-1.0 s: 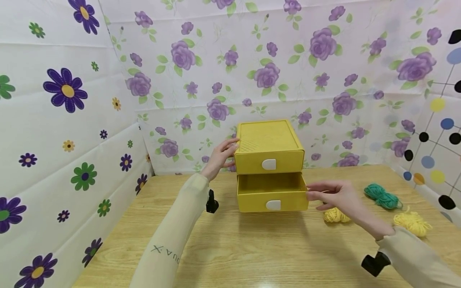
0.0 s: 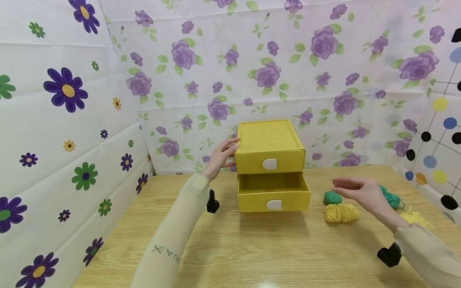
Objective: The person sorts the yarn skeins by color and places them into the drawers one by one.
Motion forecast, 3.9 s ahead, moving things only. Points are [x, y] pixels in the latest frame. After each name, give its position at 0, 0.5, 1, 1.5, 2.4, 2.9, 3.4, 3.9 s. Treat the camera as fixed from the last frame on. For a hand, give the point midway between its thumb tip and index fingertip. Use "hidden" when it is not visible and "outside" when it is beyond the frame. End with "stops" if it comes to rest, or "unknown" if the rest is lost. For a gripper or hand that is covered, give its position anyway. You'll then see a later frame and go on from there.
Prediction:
small green yarn ball: [333, 198] [333, 198] [333, 198] [333, 198] [331, 197] [331, 190] [330, 185] [328, 180]
right hand: [329, 184] [330, 185] [329, 188] [327, 190] [324, 192] [327, 185] [325, 178] [325, 174]

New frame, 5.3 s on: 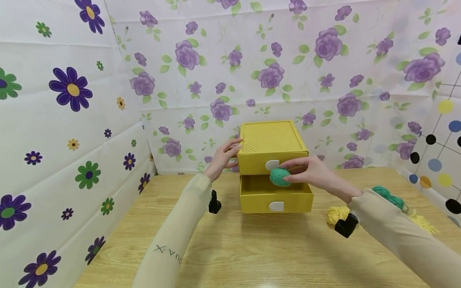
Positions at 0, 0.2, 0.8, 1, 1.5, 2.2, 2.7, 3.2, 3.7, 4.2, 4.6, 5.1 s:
small green yarn ball: [280, 178] [275, 177] [260, 179] [258, 179] [252, 193] stops
right hand: [278, 172] [273, 173] [257, 175] [254, 175] [253, 175] [265, 171] [295, 159] [327, 156] [349, 161] [367, 170] [376, 175] [384, 184]

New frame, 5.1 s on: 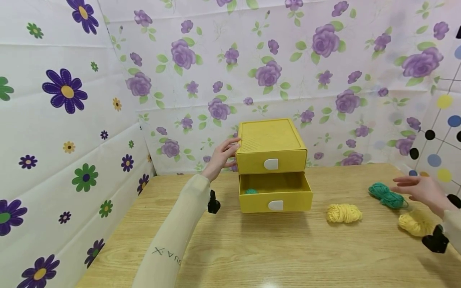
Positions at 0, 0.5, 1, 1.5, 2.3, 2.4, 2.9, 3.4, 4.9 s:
long green yarn skein: [387, 196] [387, 196] [386, 196] [385, 195] [378, 182] [376, 181] [361, 175] [345, 173] [294, 177]
right hand: [384, 181] [383, 188] [382, 195] [385, 193] [378, 177] [376, 176] [364, 171] [350, 167] [300, 170]

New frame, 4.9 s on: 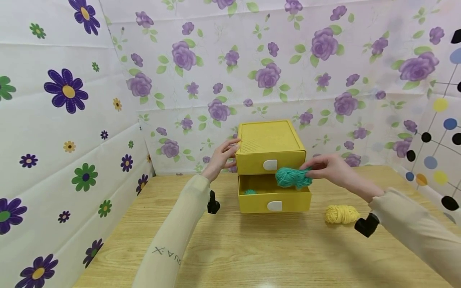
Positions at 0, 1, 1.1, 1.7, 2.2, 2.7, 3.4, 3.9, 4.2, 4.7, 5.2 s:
long green yarn skein: [293, 178] [284, 179] [283, 183] [283, 189] [283, 189] [283, 189] [283, 189] [283, 189] [283, 189] [283, 189] hidden
yellow drawer with white handle: [274, 198] [274, 198] [274, 198] [274, 198] [274, 198] [274, 198] [275, 199] [273, 197] [272, 195] [271, 191] [270, 186]
right hand: [299, 171] [287, 172] [286, 174] [286, 174] [284, 186] [282, 199] [279, 205] [276, 200] [276, 199] [274, 191] [273, 186]

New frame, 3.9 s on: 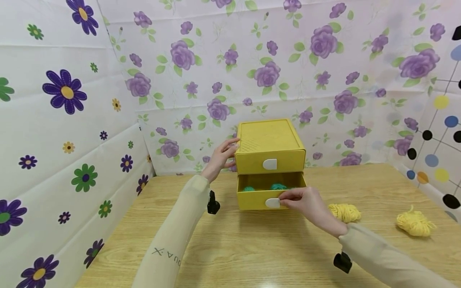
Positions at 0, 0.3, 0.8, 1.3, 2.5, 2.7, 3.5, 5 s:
yellow drawer with white handle: [272, 196] [272, 194] [271, 190] [270, 186] [270, 182] stops
right hand: [276, 199] [276, 198] [274, 191] [273, 185] [272, 182] [272, 182] [275, 196] [272, 203]

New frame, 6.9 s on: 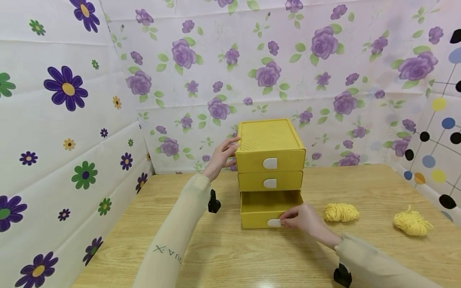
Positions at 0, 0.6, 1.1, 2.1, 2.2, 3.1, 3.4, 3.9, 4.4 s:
right hand: [277, 219] [277, 221] [285, 217] [321, 196] [324, 195] [336, 201] [336, 203] stops

